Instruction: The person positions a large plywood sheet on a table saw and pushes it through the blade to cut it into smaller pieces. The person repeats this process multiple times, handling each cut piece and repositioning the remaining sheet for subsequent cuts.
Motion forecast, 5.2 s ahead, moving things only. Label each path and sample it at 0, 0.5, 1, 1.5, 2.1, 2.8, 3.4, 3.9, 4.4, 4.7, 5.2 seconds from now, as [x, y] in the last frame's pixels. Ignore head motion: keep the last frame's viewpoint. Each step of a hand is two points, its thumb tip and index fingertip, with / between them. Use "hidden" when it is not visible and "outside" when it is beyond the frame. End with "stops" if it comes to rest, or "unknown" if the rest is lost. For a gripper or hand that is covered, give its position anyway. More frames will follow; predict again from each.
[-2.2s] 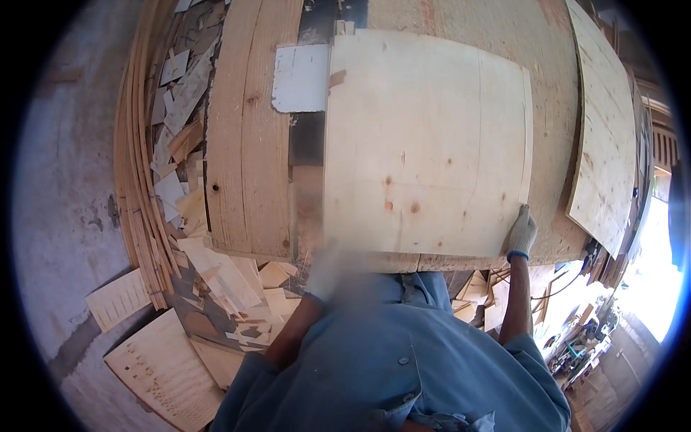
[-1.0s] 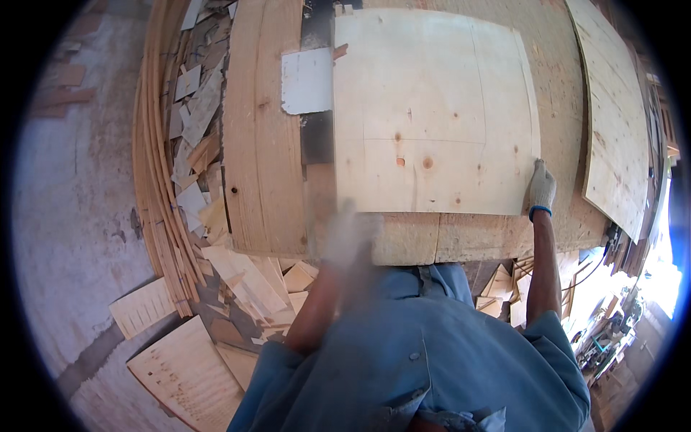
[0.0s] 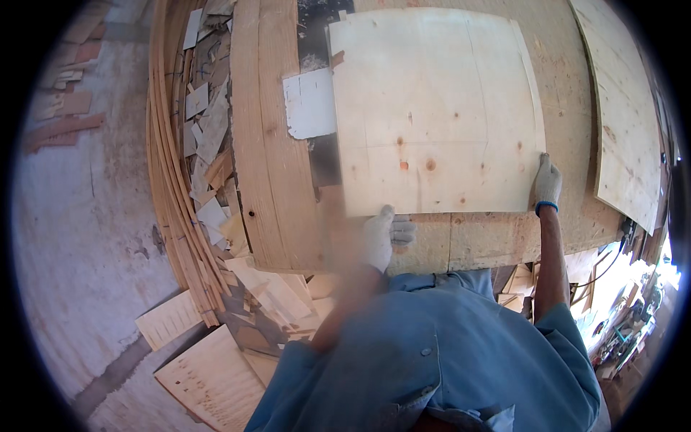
pale knotted plywood sheet: [437, 112] [435, 106] [434, 93] [430, 83] [429, 76] [425, 69] [424, 49] [428, 48] [357, 176] [326, 190] [326, 185]
left hand: [387, 207]/[403, 218] [385, 198]/[400, 211] [382, 181]/[398, 193] [382, 162]/[399, 179] [383, 142]/[400, 159] [379, 124]/[399, 140] [372, 124]/[392, 136] [364, 155]/[378, 150] [295, 281]/[291, 271] [263, 280]/[273, 271] [252, 260]/[261, 252]
right hand: [544, 154]/[539, 168] [543, 147]/[539, 163] [541, 134]/[538, 151] [540, 117]/[539, 129] [539, 104]/[539, 100] [534, 86]/[535, 83] [523, 84]/[520, 80] [540, 104]/[533, 114] [472, 214]/[470, 214] [441, 226]/[437, 225] [427, 237]/[429, 235]

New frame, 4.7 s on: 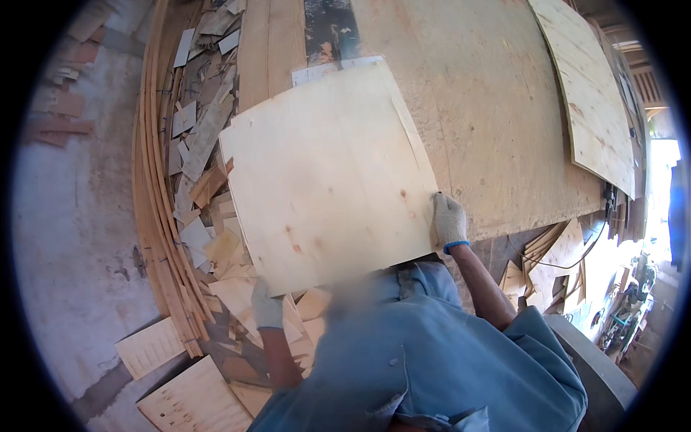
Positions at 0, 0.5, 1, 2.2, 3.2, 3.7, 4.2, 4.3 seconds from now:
pale knotted plywood sheet: [329, 175] [329, 170] [328, 163] [322, 148] [322, 127] [320, 112] [319, 105] [318, 103]
left hand: [260, 277]/[270, 270] [249, 256]/[258, 249] [251, 253]/[254, 245] [240, 232]/[249, 227] [235, 204]/[244, 200] [234, 189]/[243, 185] [234, 178]/[241, 174] [233, 176]/[241, 172]
right hand: [441, 201]/[437, 203] [430, 213]/[430, 214] [428, 208]/[427, 211] [426, 192]/[427, 188] [423, 158]/[423, 158] [424, 143]/[424, 143] [419, 134]/[419, 130] [419, 131]/[419, 128]

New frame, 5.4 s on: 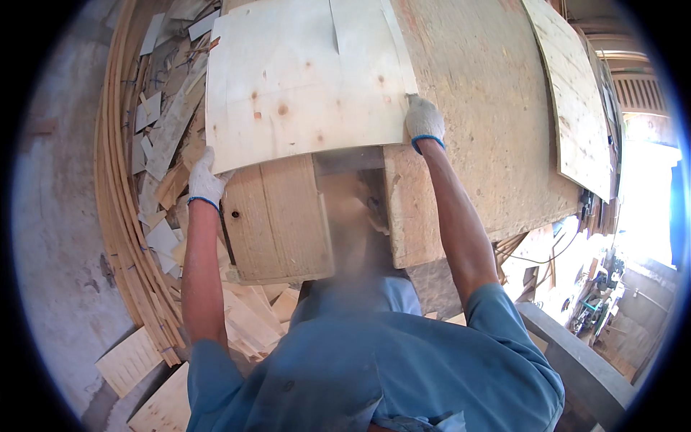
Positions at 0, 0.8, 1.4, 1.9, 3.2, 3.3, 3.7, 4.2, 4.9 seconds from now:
pale knotted plywood sheet: [308, 73] [304, 61] [298, 49] [292, 38] [275, 22] [274, 30] [261, 138] [313, 187] [314, 200]
narrow plywood offcut: hidden hidden hidden [376, 31] [482, 304] [472, 335] hidden hidden hidden
left hand: [209, 147]/[218, 144] [208, 129]/[216, 127] [212, 110]/[221, 111] [214, 79]/[223, 82] [215, 71]/[222, 72] [212, 83]/[219, 82] [273, 240]/[275, 232] [223, 262]/[223, 259] [209, 252]/[216, 243]
right hand: [413, 104]/[409, 99] [408, 85]/[405, 84] [408, 62]/[409, 68] [404, 42]/[405, 38] [469, 338]/[468, 338] [463, 341]/[460, 343] [429, 240]/[420, 248] [425, 232]/[420, 235] [427, 223]/[422, 226]

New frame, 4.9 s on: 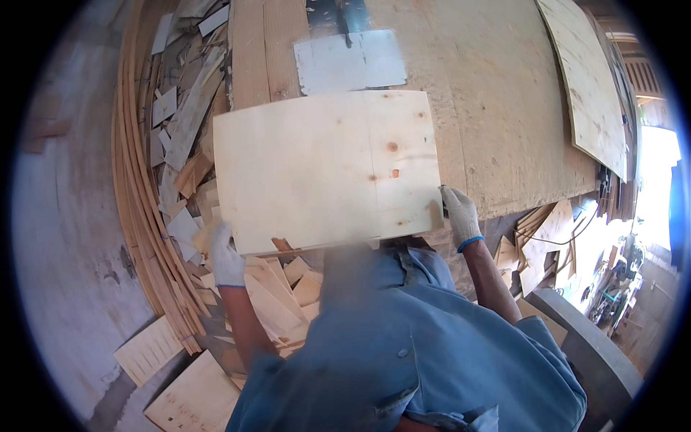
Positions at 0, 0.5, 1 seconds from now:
pale knotted plywood sheet: [329, 170] [329, 129] [324, 131]
left hand: [227, 227]/[234, 218] [218, 207]/[231, 197] [210, 233]/[223, 212]
right hand: [443, 190]/[439, 195] [435, 141]/[433, 135] [438, 139]/[436, 133]

